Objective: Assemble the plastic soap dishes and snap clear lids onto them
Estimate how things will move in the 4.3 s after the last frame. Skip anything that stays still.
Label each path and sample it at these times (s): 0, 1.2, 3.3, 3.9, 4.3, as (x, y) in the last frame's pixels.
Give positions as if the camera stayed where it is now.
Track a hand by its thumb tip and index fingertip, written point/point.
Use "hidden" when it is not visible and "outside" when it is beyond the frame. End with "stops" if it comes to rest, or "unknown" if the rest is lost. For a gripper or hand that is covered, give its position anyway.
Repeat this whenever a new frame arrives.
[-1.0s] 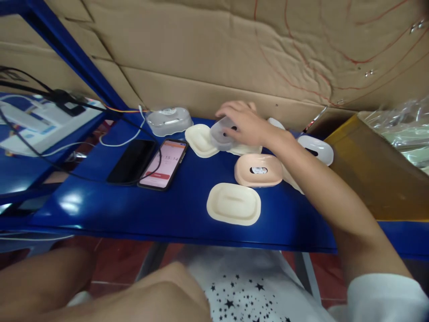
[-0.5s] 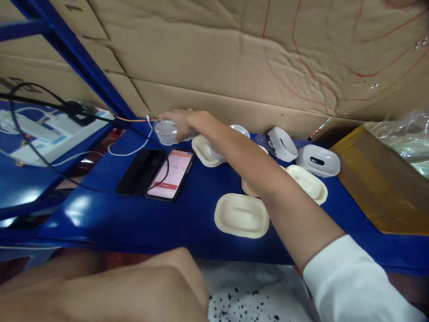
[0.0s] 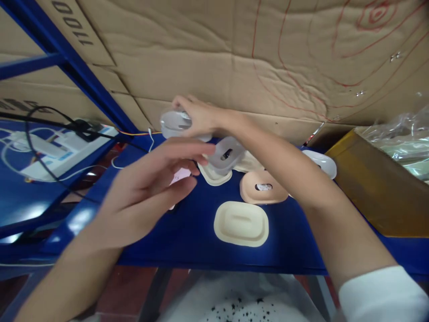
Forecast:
gray slotted soap dish insert: (180, 124) (248, 150) stops
left hand: (198, 179)/(213, 152) (197, 150)/(194, 144) unknown

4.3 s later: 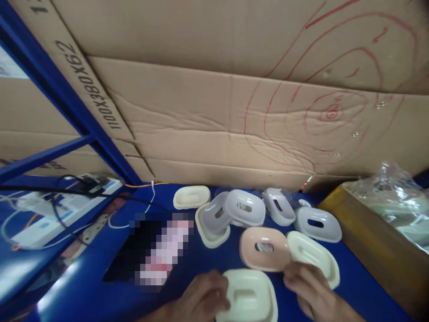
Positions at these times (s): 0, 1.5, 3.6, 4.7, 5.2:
pink slotted soap dish insert: (265, 249) (260, 275) (251, 267) (248, 265) (249, 268)
cream soap dish base: (247, 297) hidden hidden (252, 288) (253, 293)
left hand: (227, 308)/(236, 299) (245, 305)/(243, 244) unknown
right hand: (289, 285)/(277, 283) (274, 312)/(259, 253) (266, 307)/(251, 248) (261, 288)/(244, 269) (270, 265)/(258, 243)

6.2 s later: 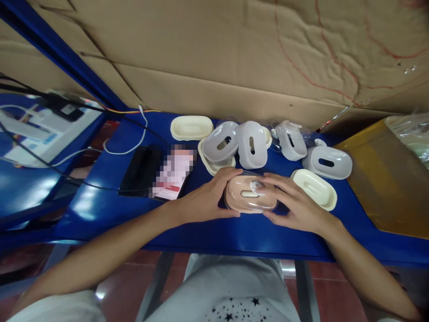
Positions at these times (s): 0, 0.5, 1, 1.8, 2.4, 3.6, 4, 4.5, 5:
cream soap dish base: (314, 189) (314, 189) (314, 189) (314, 189) (314, 189) (308, 201) (299, 216) (290, 232) (282, 238)
gray slotted soap dish insert: (328, 162) (328, 162) (328, 162) (330, 161) (329, 176) (326, 174) (326, 174) (321, 182) (290, 223)
left hand: (239, 218)/(242, 169) (239, 216)/(248, 174) (239, 216)/(250, 176) (236, 208)/(249, 179) (245, 208)/(258, 188) (237, 204)/(251, 180) (262, 255)/(276, 254) (269, 241)/(277, 226) (270, 230)/(290, 218)
right hand: (267, 209)/(257, 191) (264, 211)/(253, 197) (268, 213)/(258, 190) (313, 178)/(310, 169) (323, 191)/(318, 172) (300, 211)/(303, 184) (305, 221)/(306, 195) (318, 202)/(331, 177) (283, 241)/(296, 216)

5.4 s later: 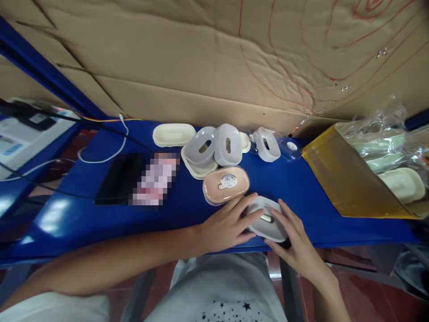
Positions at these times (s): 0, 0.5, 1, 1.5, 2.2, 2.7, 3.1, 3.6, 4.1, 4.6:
cream soap dish base: (266, 218) (264, 220) (260, 220) (258, 215) (256, 209) hidden hidden hidden hidden hidden
gray slotted soap dish insert: (267, 218) (263, 220) (259, 221) (259, 218) (257, 207) (257, 216) (258, 212) (260, 216) (260, 216) (259, 210)
gray slotted soap dish insert: (267, 145) (267, 145) (265, 144) (263, 170) stops
clear lid with sticker: (262, 135) (262, 135) (262, 135) (264, 136) (264, 204) (259, 213) (260, 211) (263, 214) (262, 214) (261, 208)
left hand: (255, 232)/(262, 211) (242, 234)/(252, 215) (240, 242)/(249, 220) (242, 239)/(250, 214) (241, 227)/(250, 191) (240, 224)/(253, 196) (243, 226)/(254, 197) (243, 222)/(256, 200) (243, 222)/(255, 199) (238, 216)/(253, 203)
right hand: (270, 237)/(271, 210) (273, 231)/(271, 201) (266, 160)/(266, 146) (266, 143)/(265, 131) (282, 216)/(277, 208) (262, 234)/(256, 219) (264, 237)/(262, 220) (266, 238)/(266, 224) (266, 238)/(265, 224) (269, 232)/(268, 215)

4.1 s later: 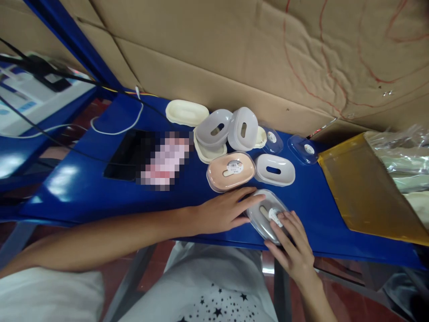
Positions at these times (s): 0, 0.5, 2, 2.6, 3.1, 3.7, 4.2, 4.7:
gray slotted soap dish insert: (243, 129) (243, 129) (243, 129) (243, 129) (243, 129) (248, 129) (252, 185) (263, 175)
pink slotted soap dish insert: (231, 171) (231, 171) (305, 226) (315, 213) stops
gray slotted soap dish insert: (267, 216) (268, 209) (326, 195) stops
gray slotted soap dish insert: (275, 170) (275, 170) (275, 170) (281, 166) (237, 190) (246, 187) (241, 193) (241, 193)
clear lid with sticker: (232, 169) (232, 169) (311, 226) (321, 215) (316, 215) stops
clear lid with sticker: (270, 215) (271, 208) (331, 195) stops
left hand: (249, 219)/(265, 198) (246, 212)/(263, 201) (284, 226)/(306, 220) (265, 194)/(273, 181) (222, 203)/(219, 198) (235, 204)/(233, 188) unknown
right hand: (269, 239)/(272, 225) (273, 233)/(276, 216) (328, 210)/(336, 196) (292, 223)/(297, 204) (249, 208)/(245, 189) (240, 144)/(252, 131) (258, 211)/(264, 188) (264, 200)/(268, 186)

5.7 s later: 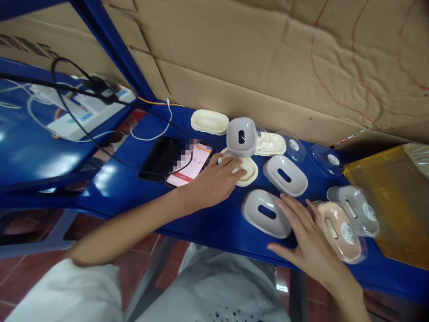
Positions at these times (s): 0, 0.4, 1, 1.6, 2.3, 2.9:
gray slotted soap dish insert: (266, 213) (282, 221) (269, 200) (258, 194) stops
cream soap dish base: (240, 168) (245, 181) (245, 191) (258, 195) stops
left hand: (233, 178)/(244, 174) (238, 194)/(252, 183) (247, 215)/(265, 180) (237, 200)/(253, 180) (229, 159)/(247, 132) (234, 153)/(243, 141)
right hand: (269, 237)/(274, 201) (284, 241)/(294, 217) (274, 221)/(284, 204) (268, 216)/(266, 204) (299, 201)/(297, 181) (251, 150)/(257, 129)

